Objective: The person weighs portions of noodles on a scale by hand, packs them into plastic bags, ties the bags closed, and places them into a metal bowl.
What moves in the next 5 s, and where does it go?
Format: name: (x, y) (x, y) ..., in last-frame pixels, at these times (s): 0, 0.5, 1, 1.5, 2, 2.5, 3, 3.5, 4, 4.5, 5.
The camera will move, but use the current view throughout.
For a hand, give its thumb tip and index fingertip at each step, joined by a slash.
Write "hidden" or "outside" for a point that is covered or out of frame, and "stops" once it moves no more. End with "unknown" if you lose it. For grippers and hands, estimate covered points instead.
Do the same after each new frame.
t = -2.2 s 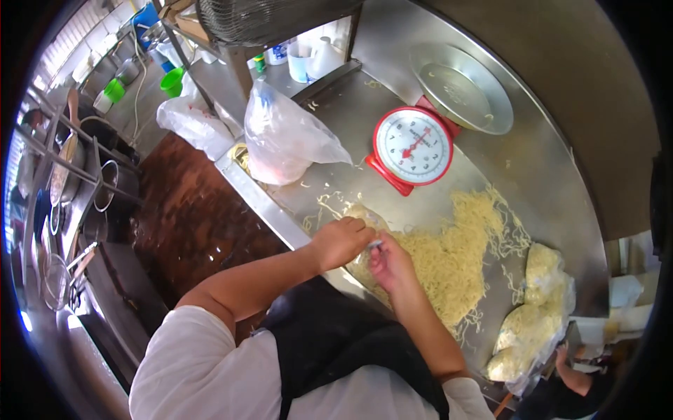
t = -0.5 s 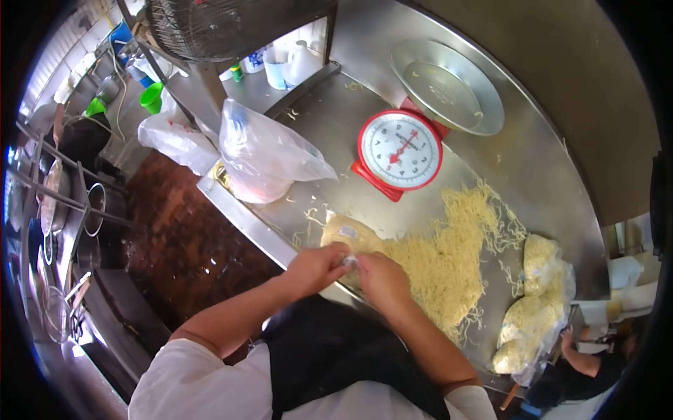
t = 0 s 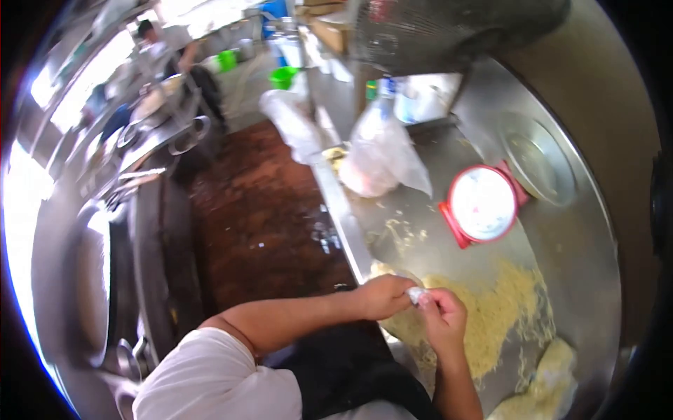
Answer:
small clear bag of noodles: (397, 307) (254, 361) hidden hidden hidden hidden hidden hidden hidden hidden hidden
clear plastic bag of noodles: outside outside outside outside outside outside outside outside (602, 212) (536, 133) (536, 143)
left hand: (415, 298)/(407, 298) (215, 344)/(228, 351) (108, 411)/(109, 408) (203, 297)/(202, 281) (355, 324)/(363, 309) (407, 322)/(415, 307) (393, 307)/(398, 294) (417, 309)/(423, 299) (393, 273)/(401, 263) (374, 248)/(380, 240) (392, 259)/(400, 250)
right hand: (416, 304)/(422, 292) (270, 355)/(267, 319) (249, 354)/(245, 335) (344, 350)/(354, 334) (456, 380)/(459, 376) outside outside outside unknown

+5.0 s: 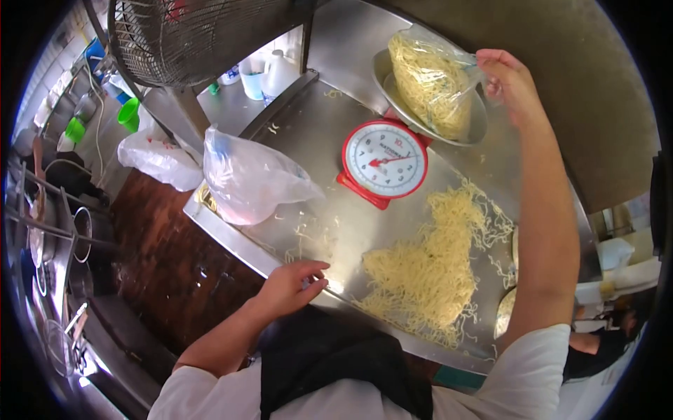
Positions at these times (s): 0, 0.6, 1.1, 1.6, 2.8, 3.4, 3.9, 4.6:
clear plastic bag of noodles: (432, 84) (452, 101) (447, 78) (452, 80) (473, 91) (462, 100) (469, 103) (469, 103)
large handful of yellow noodles: hidden hidden hidden hidden (494, 11) (532, 2) (515, 4) outside
left hand: (324, 285)/(326, 269) (465, 79)/(458, 65) (427, 21)/(426, 15) (438, 31)/(439, 31) (483, 21)/(473, 21) unknown
right hand: (482, 62)/(477, 57) (459, 63)/(453, 56) (490, 118)/(482, 120) (524, 83)/(512, 78) (514, 3)/outside (459, 46)/(457, 55) outside outside/(508, 2)

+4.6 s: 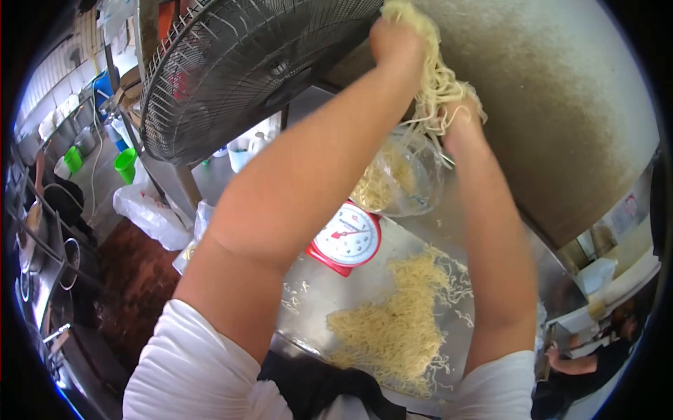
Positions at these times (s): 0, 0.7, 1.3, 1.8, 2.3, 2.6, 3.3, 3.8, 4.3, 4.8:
clear plastic bag of noodles: (394, 176) (394, 176) (394, 176) (394, 176) (377, 188) (380, 165) (394, 178) (401, 172) (393, 178) (402, 183)
large handful of yellow noodles: (433, 68) (469, 62) (410, 276) hidden hidden hidden hidden hidden hidden hidden
handful of yellow noodles: hidden hidden hidden hidden hidden hidden (422, 121) (428, 63) (442, 67) (448, 105)
left hand: (402, 21)/(412, 23) outside (421, 268)/(418, 264) (398, 292)/(399, 282) (365, 160)/(368, 147) (345, 157)/(347, 142) (420, 129)/(413, 127) (422, 52)/(429, 54) (434, 14)/(449, 22) (430, 98)/(441, 108)
right hand: (434, 79)/(426, 84) (462, 79)/(451, 95) (415, 296)/(414, 295) (417, 328)/(424, 327) (389, 169)/(383, 158) (402, 131)/(399, 125) (432, 104)/(429, 101) (408, 116)/(412, 115) (399, 117)/(396, 122) (441, 100)/(430, 100)

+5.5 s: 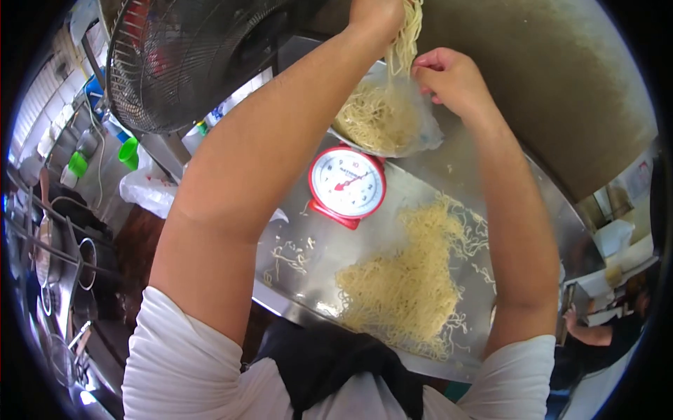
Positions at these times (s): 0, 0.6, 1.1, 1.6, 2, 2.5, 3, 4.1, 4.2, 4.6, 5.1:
handful of yellow noodles: (406, 34) (427, 24) outside outside (367, 276) hidden hidden hidden hidden hidden hidden
small bunch of noodle strands: hidden hidden hidden hidden hidden hidden hidden hidden (405, 53) (410, 19) outside
right hand: (415, 72)/(417, 69) (400, 86)/(410, 78) (392, 70)/(399, 65) outside/(504, 8) (415, 286)/(412, 271) (450, 123)/(444, 119) (397, 121)/(395, 120) (413, 63)/(412, 60) (414, 54)/(411, 51) (415, 73)/(417, 69) (399, 72)/(400, 79)

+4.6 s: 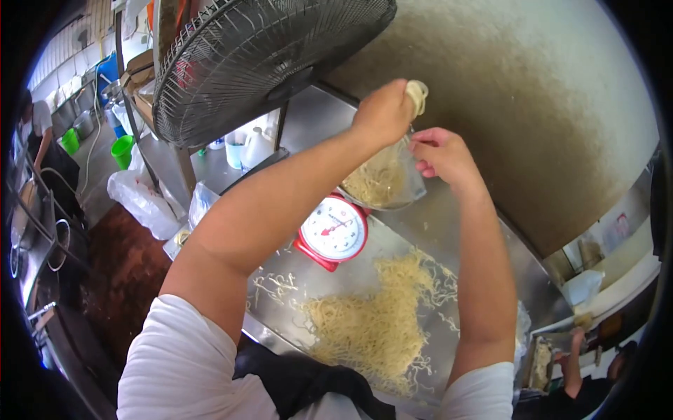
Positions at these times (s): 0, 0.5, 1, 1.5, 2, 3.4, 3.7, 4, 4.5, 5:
clear plastic bag of noodles: (382, 174) (379, 176) (372, 178) (372, 178) (372, 178) (391, 177) (403, 177) (383, 149) (381, 244) (320, 334)
small bunch of noodle strands: (416, 98) (444, 86) (401, 130) (351, 287) (363, 336) hidden hidden hidden hidden hidden
left hand: (406, 94)/(402, 98) (451, 1)/(463, 21) (430, 98)/(430, 128) (371, 281)/(370, 295) (361, 339)/(357, 338) (379, 163)/(372, 160) (395, 175)/(389, 164) (370, 79)/(370, 78) (368, 119)/(371, 125) (283, 283)/(288, 296)
right hand: (411, 144)/(414, 140) (398, 141)/(397, 146) (537, 154)/(517, 136) (386, 306)/(379, 288) (376, 269)/(364, 269) (409, 194)/(418, 183) (422, 167)/(417, 164) (454, 125)/(448, 120) (498, 199)/(496, 189) (357, 362)/(367, 321)

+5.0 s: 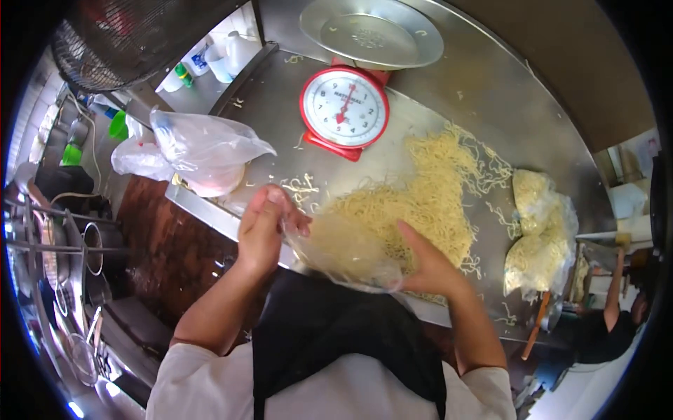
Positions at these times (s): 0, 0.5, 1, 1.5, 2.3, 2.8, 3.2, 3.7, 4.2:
clear plastic bag of noodles: (342, 250) (336, 236) (324, 237) (326, 238) (321, 237) (329, 229) (319, 227) (318, 218) (324, 249)
left hand: (275, 193)/(288, 209) (329, 237)/(314, 204) (324, 203)/(330, 202) (339, 240)/(340, 214) (320, 258)/(311, 254) (322, 227)/(329, 201) (315, 230)/(324, 218) (320, 234)/(318, 244) (346, 265)/(340, 253)
right hand: (395, 279)/(403, 222) (339, 227)/(342, 220) (324, 217)/(324, 221) (325, 220)/(317, 225) (325, 280)/(332, 281) (339, 211)/(331, 216) (327, 229)/(327, 203) (324, 238)/(321, 226) (346, 275)/(347, 272)

